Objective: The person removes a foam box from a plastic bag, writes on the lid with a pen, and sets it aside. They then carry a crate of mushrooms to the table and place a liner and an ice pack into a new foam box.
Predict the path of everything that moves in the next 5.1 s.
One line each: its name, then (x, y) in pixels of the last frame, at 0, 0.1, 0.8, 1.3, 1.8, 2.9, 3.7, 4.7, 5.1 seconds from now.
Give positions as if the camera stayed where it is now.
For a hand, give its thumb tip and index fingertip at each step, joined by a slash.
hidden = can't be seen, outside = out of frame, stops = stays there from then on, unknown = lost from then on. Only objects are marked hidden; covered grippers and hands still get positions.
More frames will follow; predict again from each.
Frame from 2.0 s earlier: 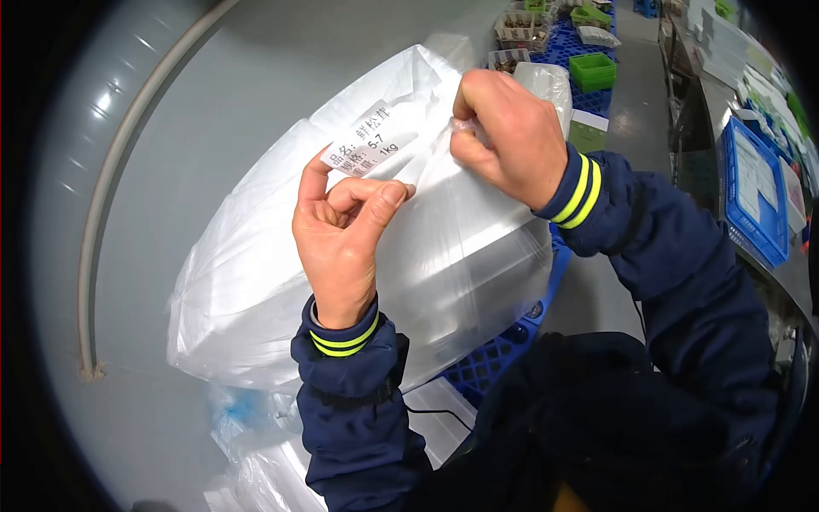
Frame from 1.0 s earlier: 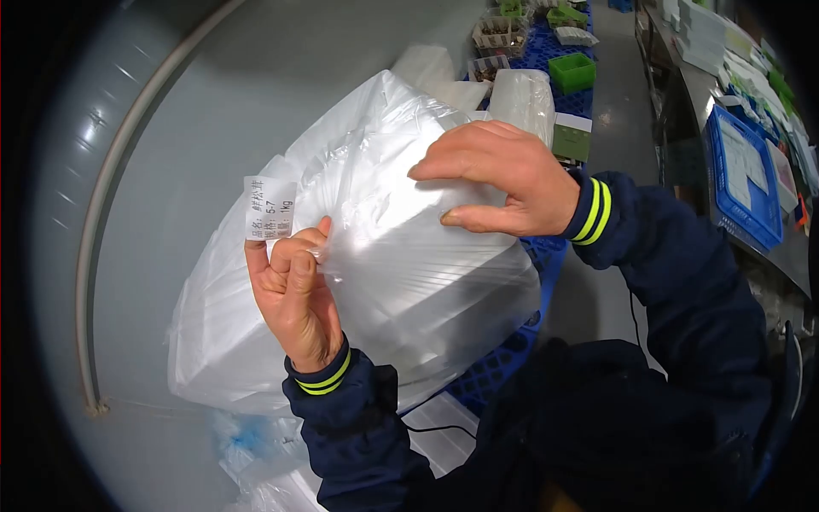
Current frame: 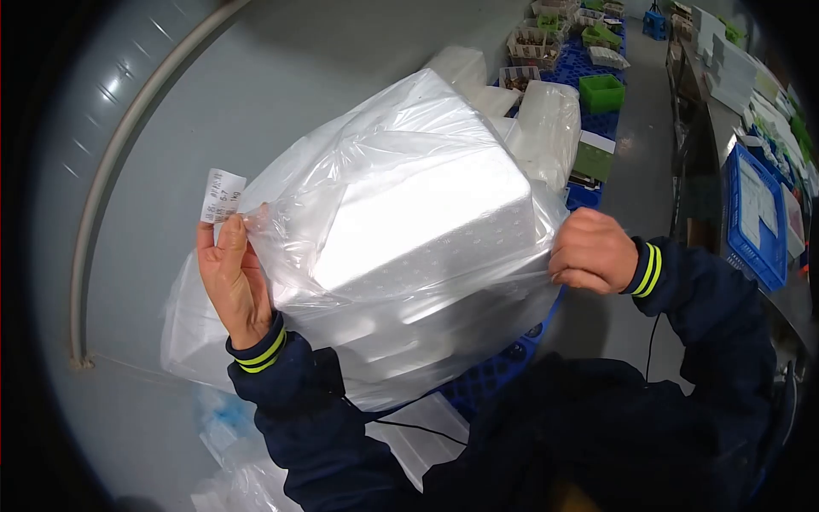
large clear plastic bag: (365, 262) (362, 266) (327, 299) (351, 289) (377, 230) (614, 244) (614, 244) hidden hidden
white printed label: (224, 196) (239, 205) (228, 180) (234, 185) (247, 174) (714, 203) (688, 174) (696, 95) (687, 93)
white foam box: (422, 205) (422, 205) (406, 209) (469, 199) (454, 211) (709, 341) (713, 203) (675, 92) (673, 89)
torn clear plastic strip: hidden (565, 229) (600, 297) (626, 311) (646, 350) hidden hidden hidden hidden
left hand: (231, 223)/(224, 205) (239, 222)/(237, 207) (262, 215)/(237, 187) (278, 217)/(244, 193) (288, 212)/(250, 189) (711, 279)/(702, 205) (694, 197)/(682, 176) (669, 87)/(666, 88) (667, 84)/(666, 87)
right hand: (564, 274)/(561, 269) (576, 223)/(560, 224) (564, 186)/(530, 209) (602, 191)/(592, 209) (550, 290)/(516, 295) (691, 302)/(691, 310) (710, 165)/(704, 160) (697, 95)/(697, 97) (689, 93)/(690, 94)

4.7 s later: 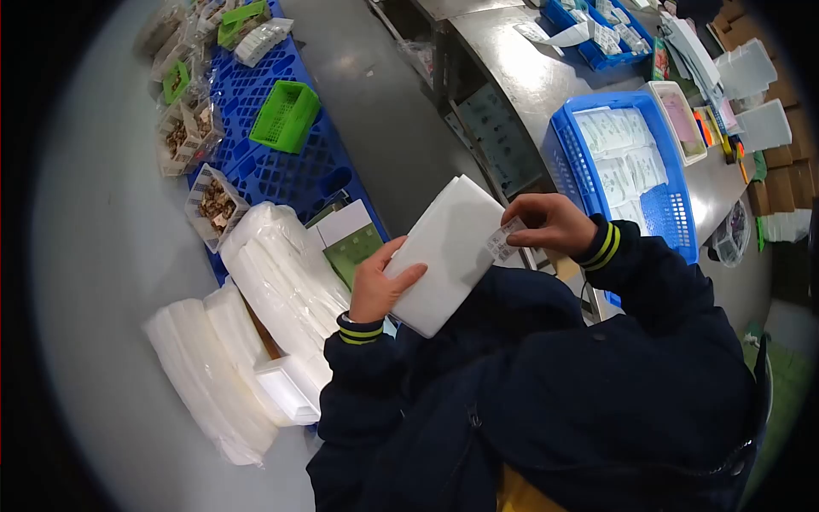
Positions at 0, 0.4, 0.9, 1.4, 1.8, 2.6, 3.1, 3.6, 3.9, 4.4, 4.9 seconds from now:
white printed label: (505, 238) (472, 225) (448, 199) (415, 122) (332, 49) outside hidden hidden hidden hidden hidden
white foam box: (444, 256) (425, 227) (402, 212) (374, 121) (292, 42) outside outside outside outside stops
left hand: (424, 267)/(410, 241) (410, 239)/(402, 214) (391, 225)/(385, 205) (360, 145)/(354, 134) (292, 75)/(281, 71) outside outside outside outside outside outside
right hand: (512, 243)/(507, 228) (479, 226)/(478, 211) (449, 205)/(457, 150) (432, 98)/(433, 82) (432, 103)/(433, 102) outside outside outside outside outside outside

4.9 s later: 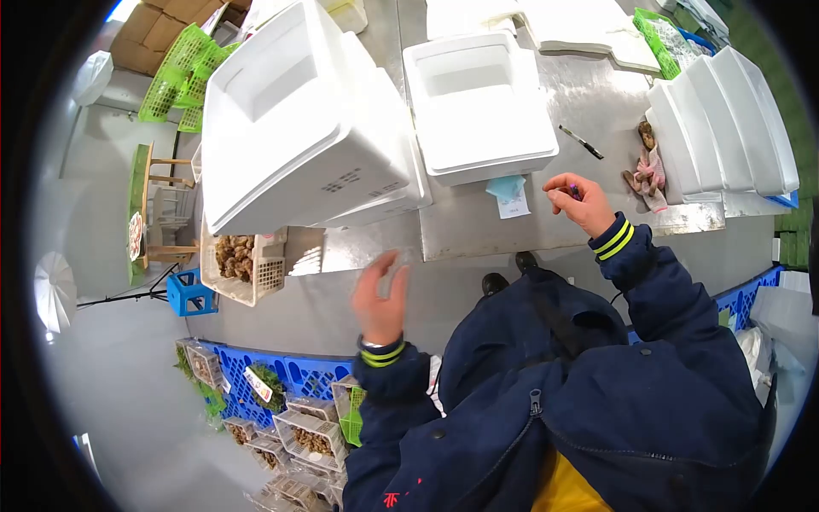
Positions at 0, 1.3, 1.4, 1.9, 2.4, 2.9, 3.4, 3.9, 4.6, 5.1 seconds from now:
purple pen: (573, 193) (384, 145) (381, 137) (502, 104) (587, 187) (538, 210) (533, 206) (552, 236) hidden hidden
handwritten paper note: (513, 204) (513, 204) (513, 204) (513, 204) (513, 204) (513, 204) (513, 204) (513, 211) (523, 219) (525, 219)
left hand: (400, 270)/(391, 254) (310, 264)/(271, 248) (312, 266)/(275, 249) (306, 268)/(280, 250) (323, 267)/(311, 254) (495, 309)/(498, 295) (487, 285)/(488, 270) (489, 290)/(490, 276) (220, 215)/(177, 190) (242, 206)/(206, 178)
right hand: (553, 193)/(547, 191) (375, 161)/(329, 110) (364, 151)/(325, 107) (465, 107)/(452, 76) (571, 189)/(568, 187) (525, 215)/(526, 222) (518, 209)/(518, 221) (525, 249)/(515, 235) (541, 244)/(531, 235) (560, 237)/(562, 232)

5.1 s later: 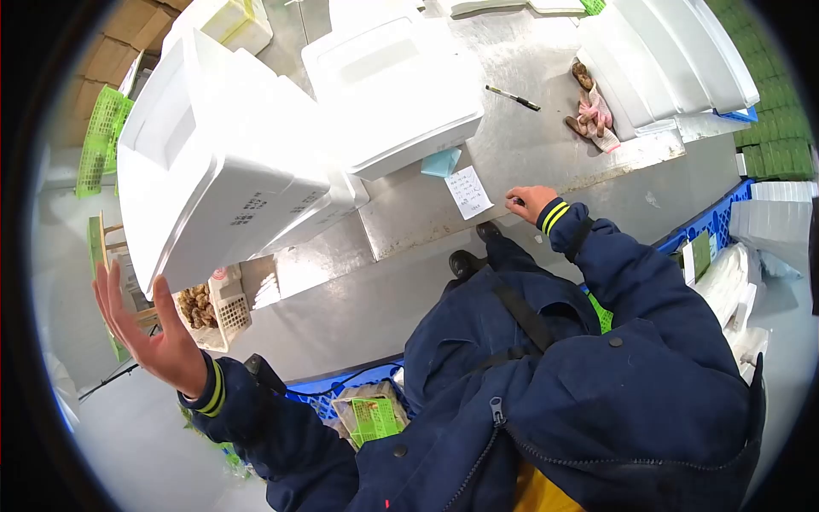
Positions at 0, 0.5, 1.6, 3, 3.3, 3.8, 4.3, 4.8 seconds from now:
white printed label: hidden hidden hidden (462, 312) (440, 299) (428, 289) stops
white foam box: (393, 90) (393, 90) (405, 116) (423, 303) (408, 293) (391, 283) stops
purple pen: hidden (508, 204) (534, 110) (555, 225) (504, 241) (454, 261) (482, 280) (482, 278)
left hand: (157, 275)/(116, 260) (159, 258)/(121, 238) (310, 335)/(305, 315) (393, 290)/(388, 277) (371, 270)/(374, 262) (357, 260)/(362, 253) stops
right hand: (509, 203)/(511, 196) (503, 207)/(502, 200) (514, 132)/(512, 103) (576, 174)/(522, 183) (494, 157)/(460, 192) (428, 270)/(421, 252) (440, 284)/(441, 279) (438, 285)/(443, 280)

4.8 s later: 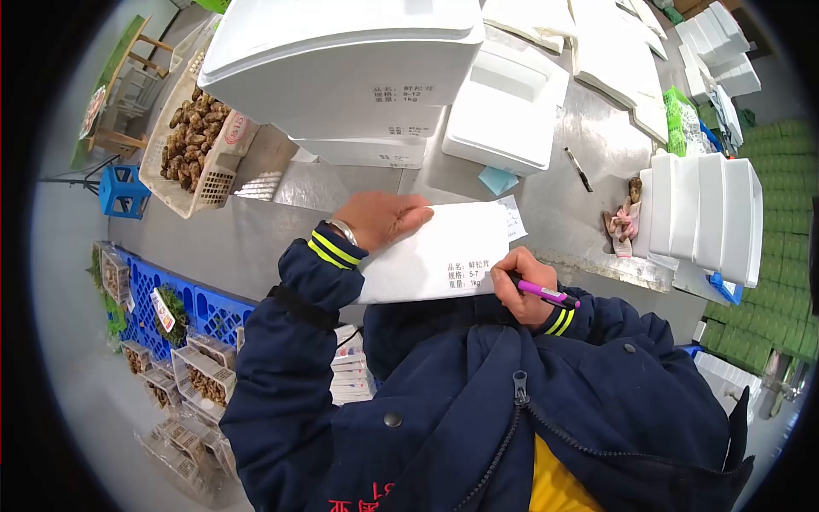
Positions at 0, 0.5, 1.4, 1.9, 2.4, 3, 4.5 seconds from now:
white printed label: (468, 273) (469, 273) (468, 274) (480, 297) hidden hidden hidden
white foam box: (433, 252) (433, 252) (434, 254) (442, 260) (571, 119) (560, 107) (560, 107)
white foam box: (502, 108) (502, 108) (502, 108) (531, 110) (704, 137) (519, 267) (518, 249)
purple pen: (537, 291) (542, 289) (573, 196) (591, 155) (751, 247) (592, 230) hidden
left hand: (425, 212)/(420, 208) (429, 212)/(421, 211) (423, 214)/(419, 210) (431, 246)/(427, 230) (573, 156)/(589, 123) (524, 234)/(519, 218) (537, 213)/(527, 201)
right hand: (496, 276)/(501, 275) (497, 278)/(500, 277) (548, 179)/(541, 182) (580, 141)/(583, 126) (747, 219)/(752, 200) (573, 219)/(562, 205) unknown

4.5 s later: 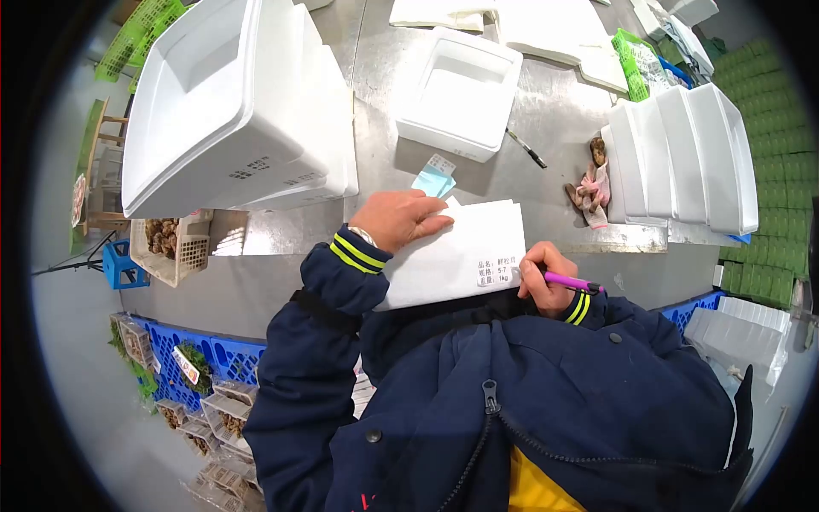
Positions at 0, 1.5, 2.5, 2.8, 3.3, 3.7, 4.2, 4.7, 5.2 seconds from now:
white foam box: (454, 256) (453, 254) (453, 253) (453, 253) (453, 253) (453, 252) (456, 264) (470, 74) (443, 89)
white foam box: (211, 109) (211, 109) (211, 109) (211, 109) (211, 109) (211, 109) (211, 109) (211, 109) (186, 179)
purple pen: hidden (563, 279) (562, 278) (562, 277) (562, 277) (563, 274) (534, 255) (590, 235) (597, 188)

